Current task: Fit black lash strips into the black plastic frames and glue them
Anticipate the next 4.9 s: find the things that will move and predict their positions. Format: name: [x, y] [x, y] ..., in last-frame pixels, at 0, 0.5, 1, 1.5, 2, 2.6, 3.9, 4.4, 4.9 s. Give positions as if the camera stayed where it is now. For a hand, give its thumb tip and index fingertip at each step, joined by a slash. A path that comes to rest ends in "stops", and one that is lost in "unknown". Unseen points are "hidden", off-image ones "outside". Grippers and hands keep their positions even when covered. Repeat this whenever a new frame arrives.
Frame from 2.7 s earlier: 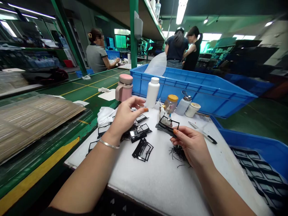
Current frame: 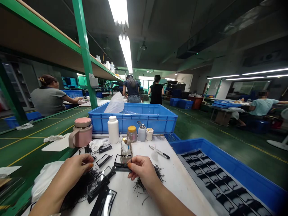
black plastic frame: [122, 163] [122, 163] [125, 160] [127, 157] [128, 156] [125, 163] [129, 164] [128, 166] [126, 165]
left hand: [92, 164]/[92, 164] [101, 163]/[98, 166] [110, 165]/[110, 166] [114, 160]/[114, 166] [113, 157]/[114, 161] [121, 165]/[123, 166] [121, 166]/[122, 167] unknown
right hand: [126, 163]/[126, 165] [127, 163]/[127, 166] [129, 159]/[130, 162] [131, 157]/[131, 161] [133, 156]/[132, 158] [126, 164]/[124, 163] [123, 168]/[125, 166] [122, 174]/[126, 169] [123, 172]/[125, 168]

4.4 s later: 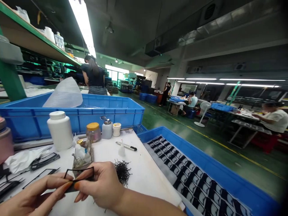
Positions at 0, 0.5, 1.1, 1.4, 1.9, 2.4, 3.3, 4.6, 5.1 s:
black plastic frame: [80, 179] [76, 179] [76, 180] [75, 183] [75, 182] [76, 183] [74, 182] stops
right hand: [64, 198]/[78, 183] [67, 192]/[74, 183] [71, 189]/[73, 183] [71, 192]/[72, 187] [69, 189]/[71, 185] [65, 192]/[74, 187] [70, 191]/[71, 186] [76, 186]/[75, 183] [76, 186]/[75, 184]

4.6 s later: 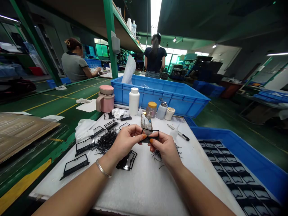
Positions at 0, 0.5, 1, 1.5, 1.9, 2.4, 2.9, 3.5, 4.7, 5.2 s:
black plastic frame: [150, 136] [150, 136] [150, 136] [149, 136] [151, 135] [152, 134] [145, 128] [149, 136] [145, 128] [146, 130]
small white glue squeeze bottle: [174, 133] [174, 133] [174, 133] [174, 133] [174, 133] [174, 133] [174, 133] [174, 133] [174, 133] [178, 124]
left hand: [148, 136]/[144, 135] [148, 135]/[144, 136] [148, 135]/[144, 136] [146, 134]/[143, 133] [145, 130]/[142, 127] [146, 135]/[146, 135] [148, 134]/[147, 134] [149, 141]/[150, 139] [145, 132]/[145, 135] [146, 135]/[147, 136]
right hand: [150, 140]/[149, 138] [150, 140]/[149, 138] [150, 139]/[149, 139] [156, 131]/[149, 136] [158, 130]/[152, 137] [160, 129]/[153, 137] [153, 133]/[149, 139] [157, 135]/[163, 145] [179, 126]/[183, 119] [176, 122]/[178, 117]

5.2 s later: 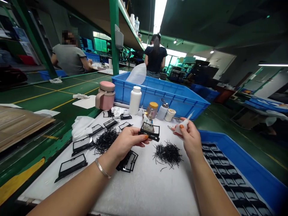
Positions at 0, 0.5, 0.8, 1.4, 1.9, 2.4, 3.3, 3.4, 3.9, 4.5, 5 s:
black plastic frame: [150, 131] [153, 136] stops
small white glue squeeze bottle: [182, 126] [175, 142] [170, 145] [168, 145] [168, 145] [168, 145] [174, 145] [175, 146] [178, 146] stops
left hand: [150, 136]/[151, 137] [152, 139]/[153, 141] [152, 140]/[154, 142] [153, 140]/[154, 142] [152, 141]/[155, 142] [152, 141]/[155, 143] [151, 139]/[153, 141] stops
right hand: [180, 124]/[181, 119] [169, 143]/[175, 138] [167, 147]/[170, 141] [165, 147]/[168, 141] stops

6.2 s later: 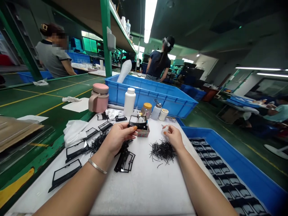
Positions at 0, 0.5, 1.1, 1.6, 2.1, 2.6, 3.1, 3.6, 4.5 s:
black plastic frame: [138, 123] [129, 117] [135, 121] [144, 130] [144, 129] [143, 129] [143, 129] [153, 157] [151, 142]
thin metal pick: hidden [159, 122] [152, 121] [154, 128] [156, 128] [156, 129] [158, 128] [161, 119] hidden
left hand: [140, 128]/[139, 130] [131, 121]/[132, 123] [135, 124]/[137, 126] [144, 133]/[145, 134] [144, 133]/[145, 135] [144, 132]/[145, 134] [143, 132]/[144, 135] [149, 159]/[152, 160] [146, 144]/[149, 145]
right hand: [164, 132]/[165, 128] [162, 124]/[163, 121] [159, 117]/[158, 117] [163, 126]/[160, 126] [166, 125]/[164, 125] [167, 125]/[164, 126] [168, 125]/[166, 126] [172, 115]/[171, 116] [157, 128]/[153, 124]

